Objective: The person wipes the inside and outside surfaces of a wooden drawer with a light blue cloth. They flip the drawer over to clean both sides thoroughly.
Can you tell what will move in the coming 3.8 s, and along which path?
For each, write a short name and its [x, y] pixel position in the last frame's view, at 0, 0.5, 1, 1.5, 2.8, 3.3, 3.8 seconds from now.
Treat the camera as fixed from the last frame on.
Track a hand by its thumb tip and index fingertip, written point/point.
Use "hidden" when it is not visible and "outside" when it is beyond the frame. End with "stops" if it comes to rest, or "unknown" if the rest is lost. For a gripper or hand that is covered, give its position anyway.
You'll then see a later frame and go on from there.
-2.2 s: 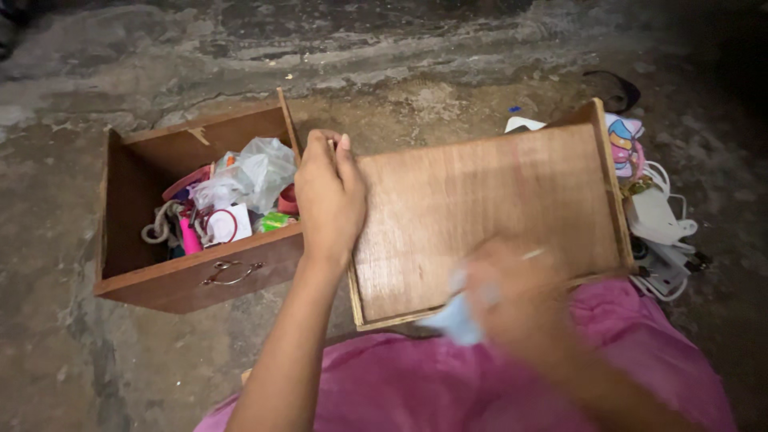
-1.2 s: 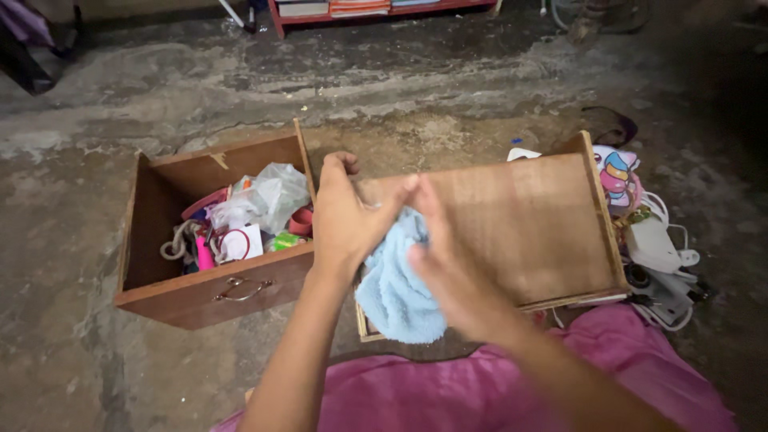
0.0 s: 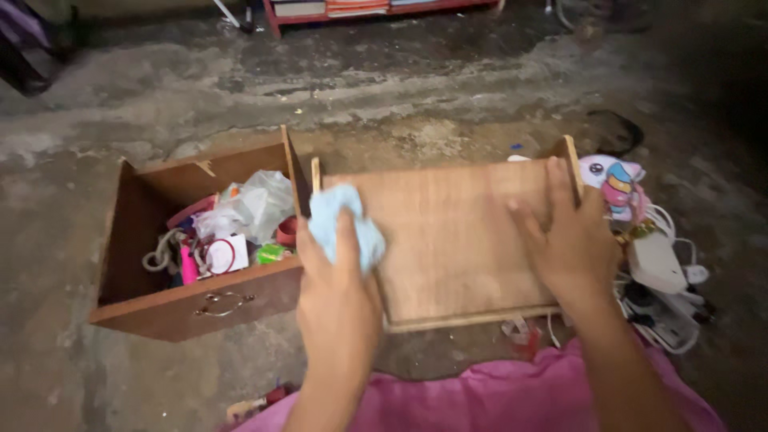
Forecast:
empty wooden drawer: [454, 242] [459, 236] [451, 235] [447, 233] [458, 260] [455, 268] [454, 269]
light blue cloth: [346, 226] [353, 208] [358, 189] [362, 173] [403, 267] [533, 215] [408, 243]
left hand: [361, 260]/[344, 201] [366, 246]/[354, 196] [355, 192]/[348, 148] [350, 199]/[348, 153] [323, 191]/[290, 166] [317, 185]/[319, 181] [314, 189]/[318, 186]
right hand: [514, 209]/[560, 159] [513, 206]/[561, 160] [513, 204]/[559, 160] [511, 202]/[556, 158] [413, 293]/[416, 250] [556, 216]/[546, 182] [434, 227]/[441, 183]

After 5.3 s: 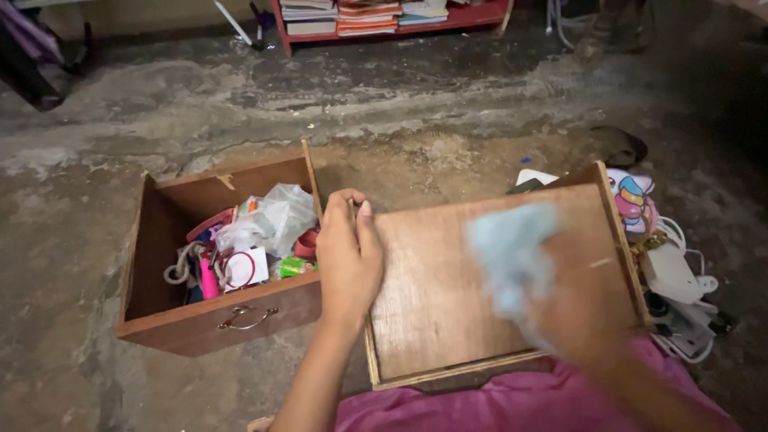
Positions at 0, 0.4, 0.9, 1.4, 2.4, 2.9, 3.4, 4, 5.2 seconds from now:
light blue cloth: [512, 258] [393, 262] [575, 251] [489, 218] [368, 239] [370, 243] [373, 240] [373, 237] [407, 253]
left hand: [362, 208]/[359, 203] [355, 206]/[364, 203] [355, 208]/[358, 204] [354, 210]/[361, 204] [330, 212]/[361, 214] [333, 214]/[361, 216] [335, 213]/[361, 210] [333, 212]/[358, 207] [360, 211]/[360, 207]
right hand: [500, 303]/[506, 264] [402, 294]/[393, 254] [570, 283]/[586, 250] [493, 241]/[508, 203] [388, 250]/[367, 211] [385, 257]/[371, 230] [386, 253]/[374, 230] [386, 254]/[371, 223] [424, 241]/[424, 227]

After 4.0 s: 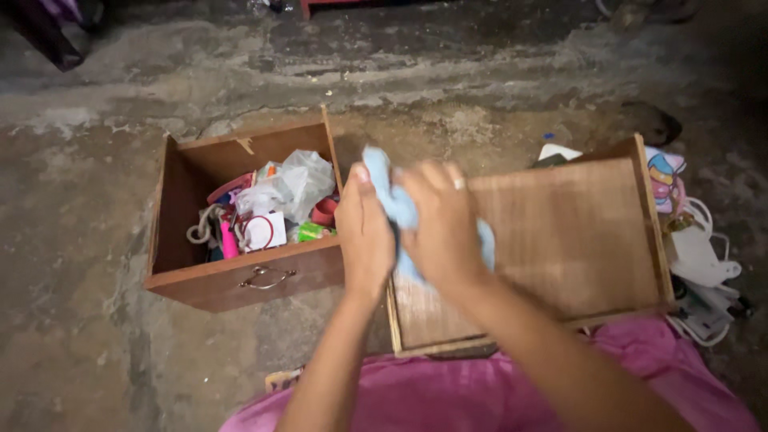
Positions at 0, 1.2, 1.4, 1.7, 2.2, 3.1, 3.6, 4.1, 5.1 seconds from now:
light blue cloth: [398, 206] [430, 224] [610, 195] [621, 309] [583, 307] [399, 246] [492, 200] [593, 177] [410, 250]
left hand: [361, 180]/[383, 177] [387, 180]/[386, 177] [391, 184]/[384, 177] [390, 182]/[385, 177] [391, 183]/[389, 178] [377, 182]/[387, 181] [379, 180]/[388, 179] [378, 183]/[387, 178] [383, 179]/[391, 175]
right hand: [411, 223]/[397, 192] [448, 213]/[448, 199] [603, 195]/[613, 172] [630, 307]/[640, 255] [587, 321]/[607, 267] [414, 233]/[412, 212] [504, 188]/[510, 171] [594, 164]/[609, 151] [422, 233]/[416, 207]

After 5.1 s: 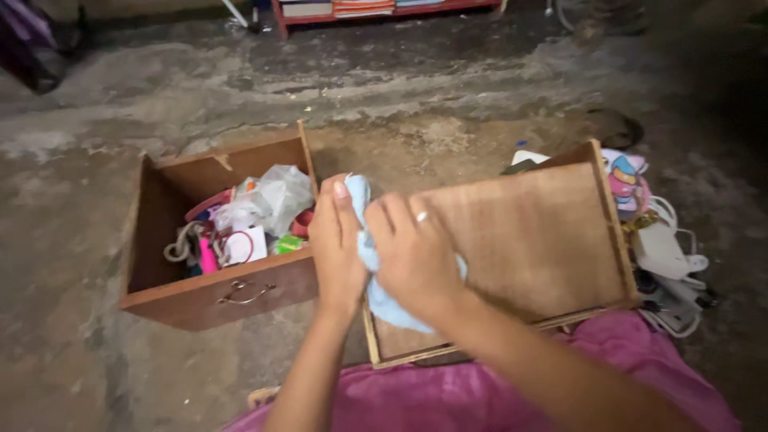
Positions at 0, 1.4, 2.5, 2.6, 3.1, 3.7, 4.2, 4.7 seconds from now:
empty wooden drawer: [490, 257] [481, 260] [522, 276] [504, 289] [487, 297] [508, 263] [504, 260] [505, 255]
light blue cloth: [374, 258] [398, 202] [580, 330] [626, 321] [658, 257] [649, 233] [623, 185] [496, 187]
left hand: [343, 189]/[353, 185] [339, 191]/[348, 192] [499, 174]/[464, 209] [560, 179]/[492, 199] [601, 179]/[513, 198] [398, 216]/[365, 216] [363, 187]/[365, 218] [356, 186]/[360, 210]
right hand: [386, 240]/[379, 216] [414, 209]/[415, 185] [540, 333]/[559, 287] [584, 320]/[598, 282] [627, 248]/[618, 235] [631, 221]/[624, 210] [608, 155]/[628, 133] [477, 185]/[480, 172]

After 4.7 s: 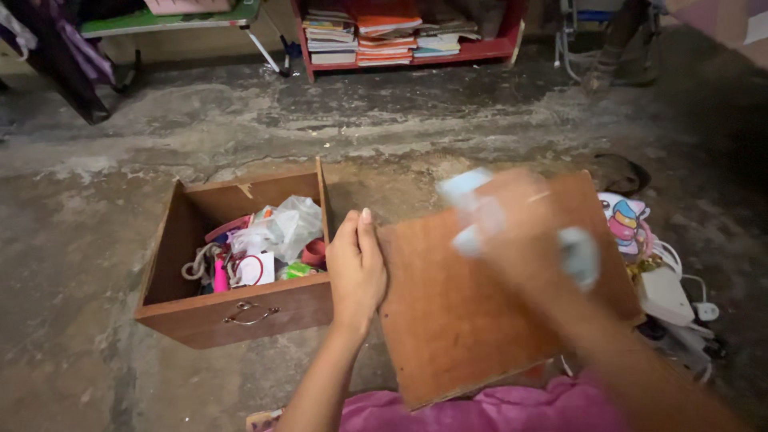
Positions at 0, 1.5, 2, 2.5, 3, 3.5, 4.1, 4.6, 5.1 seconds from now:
light blue cloth: [492, 222] [579, 198] [542, 202] [448, 308] [457, 222] [510, 332] [509, 204] [460, 321] [475, 220]
left hand: [365, 212]/[368, 235] [362, 213]/[365, 239] [361, 213]/[365, 237] [361, 208]/[365, 234] [350, 205]/[370, 227] [374, 214]/[370, 232] [370, 212]/[360, 216] stops
right hand: [475, 218]/[478, 207] [558, 177]/[566, 170] [529, 189]/[536, 178] [419, 299]/[423, 280] [435, 203]/[440, 189] [494, 342]/[490, 311] [490, 212]/[495, 190] [440, 313]/[443, 293] [463, 202]/[468, 186]

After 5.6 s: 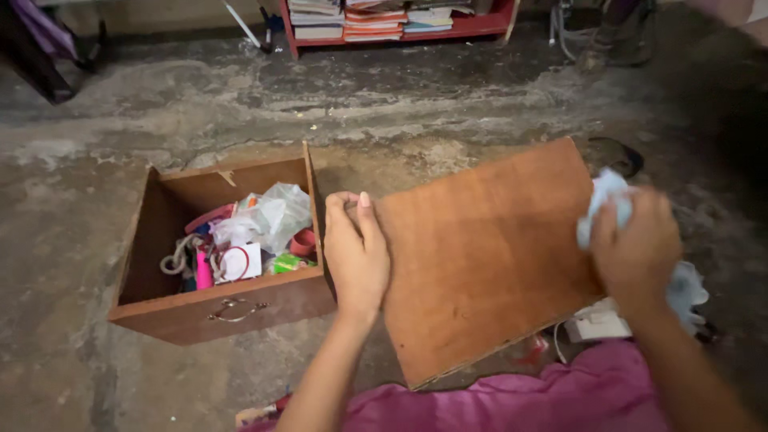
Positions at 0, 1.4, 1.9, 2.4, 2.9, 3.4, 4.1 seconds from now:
empty wooden drawer: [498, 258] [502, 260] [497, 260] [499, 255] [504, 258] [496, 265] [495, 274]
light blue cloth: [618, 228] [554, 288] [585, 171] [466, 330] [432, 223] [582, 184] [570, 182]
right hand: [594, 201]/[610, 201] [545, 274]/[556, 259] [555, 136]/[564, 129] [425, 334]/[420, 309] [413, 212]/[417, 195] [579, 174]/[590, 155] [561, 169]/[563, 141]

